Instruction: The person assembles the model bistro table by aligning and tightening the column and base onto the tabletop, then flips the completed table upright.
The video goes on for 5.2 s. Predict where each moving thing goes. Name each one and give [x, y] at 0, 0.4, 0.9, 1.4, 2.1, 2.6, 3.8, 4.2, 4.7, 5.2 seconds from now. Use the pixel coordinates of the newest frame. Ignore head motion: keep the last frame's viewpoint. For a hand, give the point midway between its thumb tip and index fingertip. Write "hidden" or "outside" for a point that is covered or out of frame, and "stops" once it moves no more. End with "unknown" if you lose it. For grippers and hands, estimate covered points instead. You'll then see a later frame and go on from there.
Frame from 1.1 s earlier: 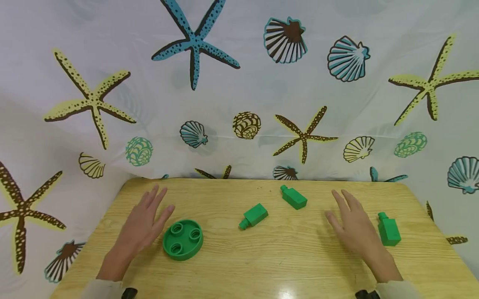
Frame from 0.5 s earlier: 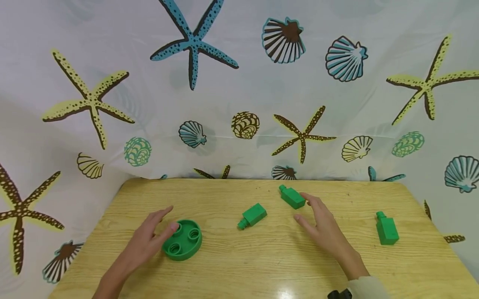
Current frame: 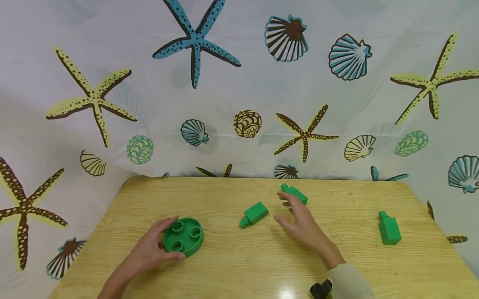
round green plastic top with three sockets: [183, 238] [189, 239] [213, 239] [240, 235] [257, 234] stops
green square leg with threaded tip: [254, 214] [254, 214] [255, 215] [278, 206] [285, 215] [277, 225] [272, 232] [271, 233] [268, 232] [266, 228]
left hand: [176, 226] [182, 229] [203, 228] [225, 225] [239, 224] stops
right hand: [260, 198] [248, 200] [247, 203] [269, 195] [274, 202] [263, 211] [260, 218] [260, 219] [252, 220] [254, 217]

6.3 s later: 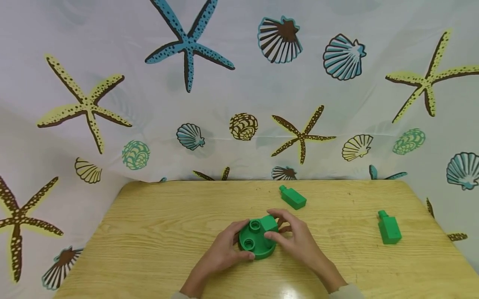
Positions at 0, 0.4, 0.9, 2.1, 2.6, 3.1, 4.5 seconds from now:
round green plastic top with three sockets: [257, 238] [257, 239] [258, 238] [258, 239] [259, 239] [260, 238] [263, 230]
green square leg with threaded tip: [268, 228] [272, 229] [273, 232] [274, 236] [274, 235] [273, 235] [258, 232]
green square leg with threaded tip: [293, 198] [293, 198] [293, 198] [293, 198] [293, 198] [292, 197] [303, 206]
left hand: [239, 227] [239, 227] [239, 227] [240, 228] [240, 227] [262, 222] [248, 222]
right hand: [252, 215] [256, 215] [260, 219] [255, 225] [264, 212] [277, 192] [287, 194]

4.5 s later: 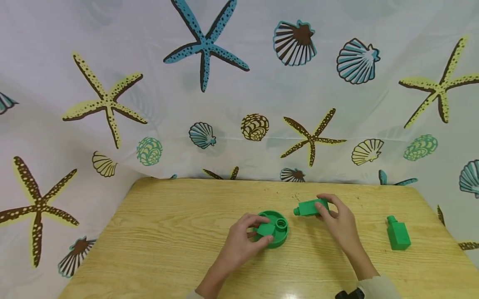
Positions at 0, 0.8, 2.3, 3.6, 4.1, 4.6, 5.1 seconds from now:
green square leg with threaded tip: [311, 208] [300, 217] [290, 224] [280, 223] [284, 221] [288, 221] [289, 225]
left hand: [256, 221] [251, 215] stops
right hand: [296, 195] [287, 205] [272, 213] [265, 212] [263, 208] [269, 208] [273, 213]

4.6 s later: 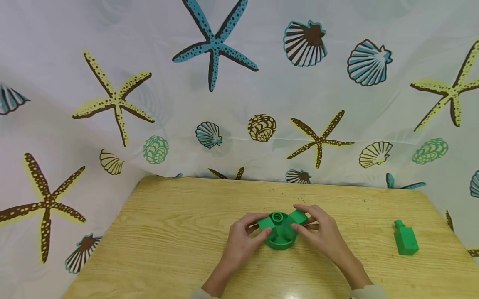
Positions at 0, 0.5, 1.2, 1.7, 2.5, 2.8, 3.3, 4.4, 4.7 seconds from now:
green square leg with threaded tip: [268, 227] [268, 227] [268, 227] [268, 226] [266, 224] [266, 218] [272, 210] [280, 211] [280, 211]
green square leg with threaded tip: [294, 223] [295, 227] [294, 229] [296, 227] [300, 225] [295, 232] [280, 235] [268, 230] [268, 229]
green square leg with threaded tip: [406, 238] [406, 238] [406, 238] [406, 238] [406, 238] [406, 238] [400, 229] [349, 213] [332, 213]
left hand: [255, 214] [255, 214] [256, 215] [259, 214] [286, 216] [280, 221] [273, 227] [255, 217] [256, 215]
right hand: [275, 210] [279, 215] [275, 218] [289, 211] [375, 219] [376, 225] [373, 219] [328, 201] [312, 199]

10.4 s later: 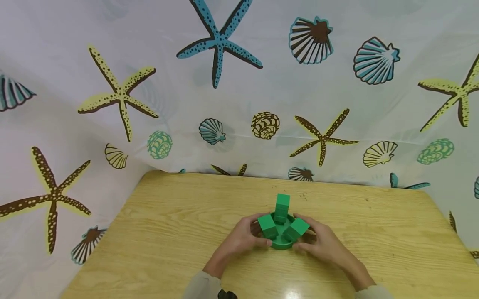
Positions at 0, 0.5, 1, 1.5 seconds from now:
round green plastic top with three sockets: [281, 232] [283, 232] [286, 222] [286, 223]
green square leg with threaded tip: [268, 226] [270, 223] [270, 204] [271, 203]
green square leg with threaded tip: [296, 230] [296, 225] [298, 203] [301, 205]
left hand: [257, 219] [259, 220] [259, 211] [256, 209]
right hand: [275, 221] [276, 222] [283, 217] [285, 214]

